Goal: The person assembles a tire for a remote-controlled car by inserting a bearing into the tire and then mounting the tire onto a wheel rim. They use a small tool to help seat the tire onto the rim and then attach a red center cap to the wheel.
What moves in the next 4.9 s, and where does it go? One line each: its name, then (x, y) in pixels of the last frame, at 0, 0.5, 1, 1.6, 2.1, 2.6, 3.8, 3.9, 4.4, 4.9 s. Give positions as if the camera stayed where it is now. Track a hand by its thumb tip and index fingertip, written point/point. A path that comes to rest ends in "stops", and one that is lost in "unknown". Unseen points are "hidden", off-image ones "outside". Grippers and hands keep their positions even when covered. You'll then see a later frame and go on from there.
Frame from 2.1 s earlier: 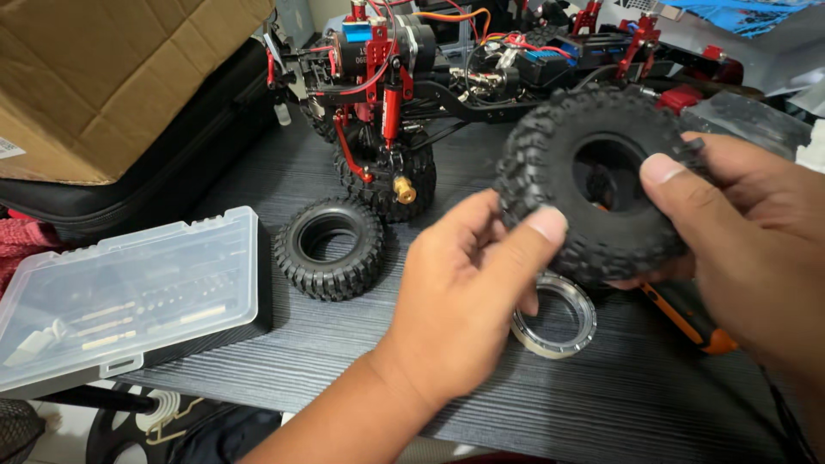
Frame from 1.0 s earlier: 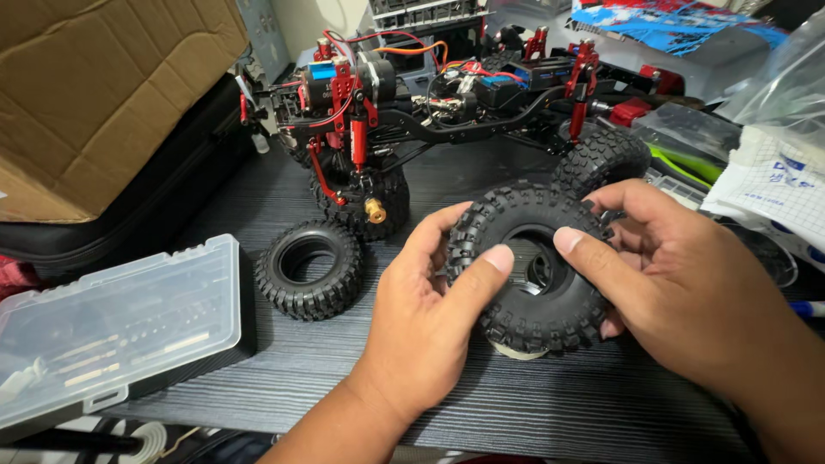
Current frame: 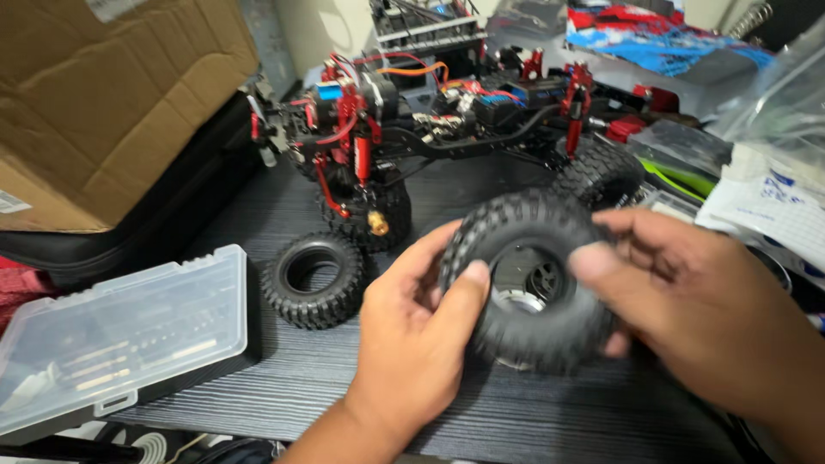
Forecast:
large black rubber tire: (528, 280) (500, 295) (481, 253) (476, 249) (468, 246) (486, 254) (528, 215) (540, 220) (561, 221) (571, 226)
silver metal wheel ring: (518, 316) (518, 316) (518, 316) (537, 308) (562, 290) (615, 240) (615, 219) (591, 223) (549, 219) (554, 223)
left hand: (479, 272)/(485, 233) (436, 286)/(451, 265) (417, 264)/(438, 251) (409, 260)/(440, 273) (398, 254)/(439, 285) (410, 245)/(449, 255) (479, 216)/(501, 213) (492, 229)/(499, 212) (540, 236)/(532, 208) (568, 253)/(553, 222)
right hand: (597, 259)/(584, 242) (589, 325)/(584, 264) (518, 380)/(565, 319) (524, 345)/(565, 275) (551, 324)/(579, 243) (592, 272)/(617, 202) (622, 256)/(606, 190) (622, 258)/(608, 190) (634, 236)/(583, 196) (633, 213)/(567, 205)

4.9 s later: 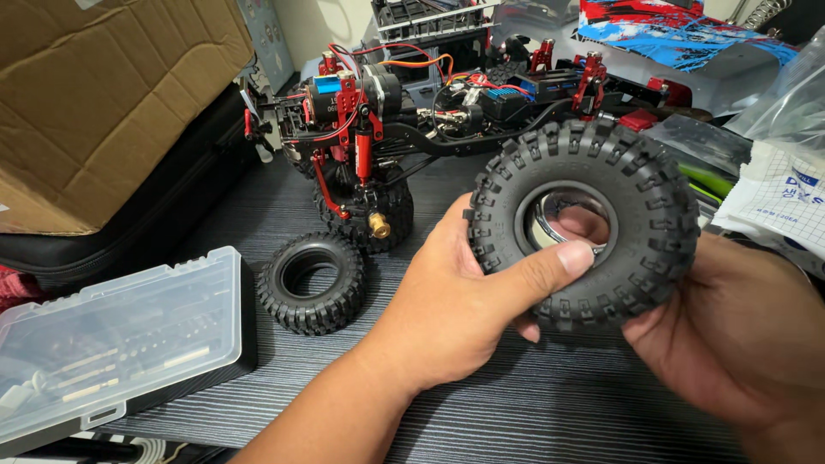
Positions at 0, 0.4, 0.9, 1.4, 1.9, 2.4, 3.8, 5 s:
large black rubber tire: (580, 224) (565, 236) (565, 254) (558, 263) (562, 271) (557, 274) (503, 229) (518, 251)
silver metal wheel ring: (565, 224) (555, 238) (553, 254) (559, 270) (554, 286) (565, 281) (564, 209) (550, 247)
left hand: (579, 256)/(561, 220) (561, 250)/(538, 205) (551, 251)/(534, 227) (537, 255)/(530, 236) (536, 268)/(534, 230) (546, 277)/(534, 233) (490, 222)/(550, 219) (513, 247)/(512, 221)
right hand: (646, 210)/(574, 202) (609, 256)/(561, 221) (577, 282)/(561, 253) (570, 288)/(566, 246) (583, 291)/(579, 265) (569, 303)/(559, 242) (591, 228)/(582, 169) (536, 317)/(554, 188)

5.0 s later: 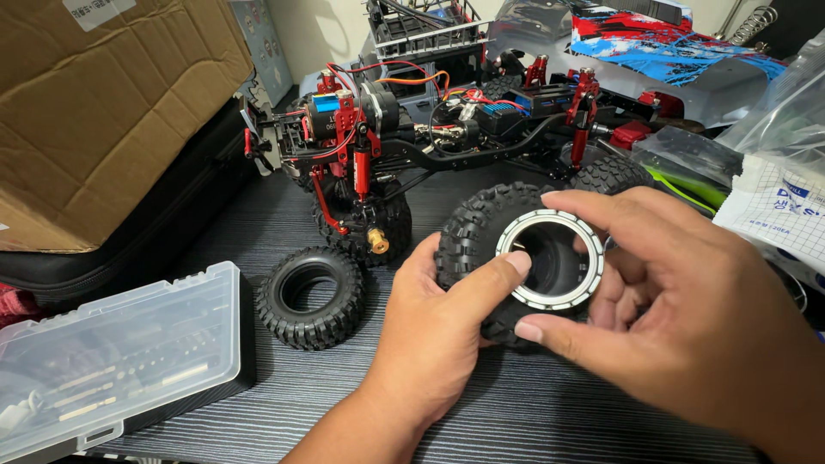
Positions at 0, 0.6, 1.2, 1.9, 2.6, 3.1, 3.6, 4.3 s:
large black rubber tire: (518, 264) (517, 271) (524, 270) (535, 280) (528, 268) (527, 264) (555, 291) (550, 280)
silver metal wheel ring: (550, 260) (547, 277) (551, 279) (553, 296) (538, 275) (535, 268) (569, 311) (561, 291)
left hand: (514, 261)/(512, 235) (506, 254)/(515, 242) (519, 277)/(516, 237) (520, 271)/(516, 240) (513, 270)/(521, 237) (525, 268)/(516, 225) (558, 295)/(544, 249) (573, 318)/(541, 234)
right hand: (538, 330)/(553, 201) (550, 343)/(540, 230) (604, 235)/(579, 228) (584, 246)/(565, 249) (582, 283)/(535, 223) (586, 266)/(535, 221) (585, 249)/(549, 243) (602, 243)/(570, 247)

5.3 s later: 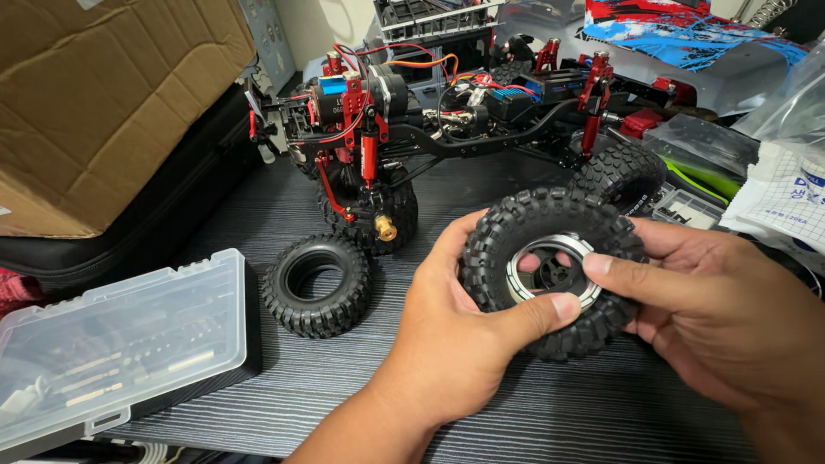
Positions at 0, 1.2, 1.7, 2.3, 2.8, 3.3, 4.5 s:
large black rubber tire: (553, 273) (558, 264) (558, 267) (552, 272) (569, 290) (549, 269) (551, 258)
silver metal wheel ring: (553, 276) (562, 266) (561, 268) (556, 271) (572, 292) (555, 272) (544, 255)
left hand: (569, 306)/(529, 222) (537, 267)/(535, 212) (550, 283)/(530, 214) (571, 283)/(561, 227) (595, 317)/(577, 247) (569, 301)/(522, 203) (565, 276)/(530, 229)
right hand: (601, 255)/(570, 246) (585, 295)/(567, 199) (577, 306)/(581, 197) (608, 255)/(586, 215) (611, 225)/(608, 265) (603, 280)/(578, 208) (595, 255)/(567, 248)

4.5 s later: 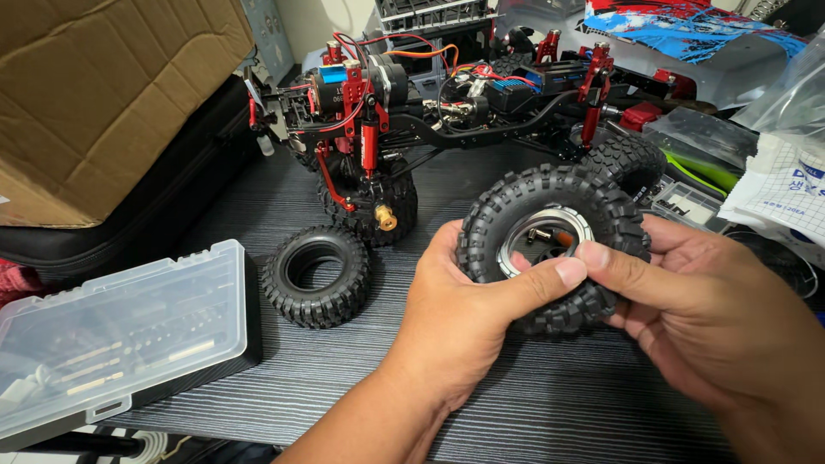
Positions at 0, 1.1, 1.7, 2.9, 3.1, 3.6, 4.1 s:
large black rubber tire: (553, 250) (570, 274) (574, 278) (577, 250) (582, 267) stops
silver metal wheel ring: (547, 247) (569, 278) (565, 281) (566, 257) (576, 271) stops
left hand: (568, 267)/(532, 221) (616, 298)/(531, 244) (603, 290)/(530, 234) (588, 239)/(572, 213) (598, 250)/(576, 220) (604, 258)/(583, 234) (604, 246)/(554, 219)
right hand: (597, 248)/(569, 241) (621, 247)/(583, 215) (618, 251)/(594, 220) (619, 248)/(615, 175) (613, 255)/(606, 203) (619, 250)/(615, 198) (617, 252)/(622, 182)

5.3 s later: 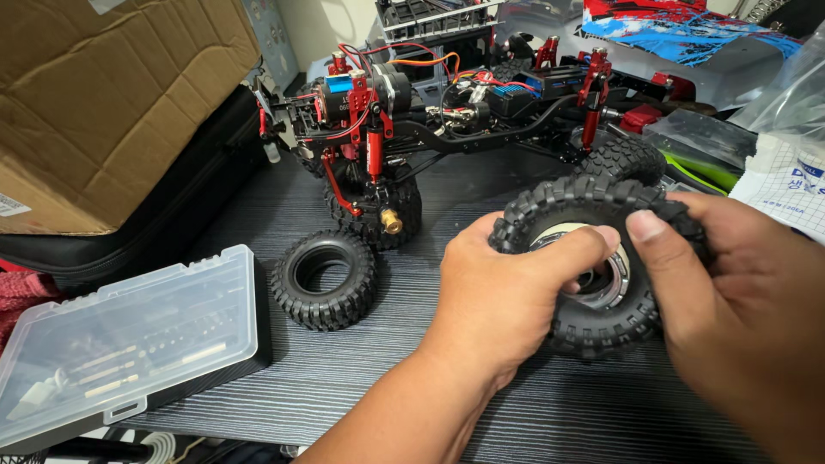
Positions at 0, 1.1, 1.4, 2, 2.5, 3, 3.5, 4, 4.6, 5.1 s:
large black rubber tire: (596, 266) (583, 255) (609, 231) (620, 231) (616, 245) (573, 229) (584, 262) (575, 223) (590, 218) (584, 231)
silver metal wheel ring: (580, 266) (588, 255) (609, 231) (602, 253) (611, 206) (567, 216) (578, 254) (561, 213) (573, 218) (568, 232)
left hand: (608, 237)/(595, 226) (595, 230)/(579, 219) (607, 242)/(588, 214) (592, 277)/(572, 226) (524, 253)/(553, 219) (541, 221)/(554, 209) (552, 198)/(571, 228) (507, 181)/(548, 210) (493, 181)/(544, 199) (506, 183)/(548, 200)
right hand: (645, 222)/(626, 209) (624, 236)/(611, 202) (624, 248)/(616, 204) (632, 241)/(645, 185) (620, 265)/(653, 218) (678, 209)/(662, 156) (618, 219)/(588, 213) (650, 194)/(601, 197) (617, 222)/(603, 176) (628, 207)/(597, 195)

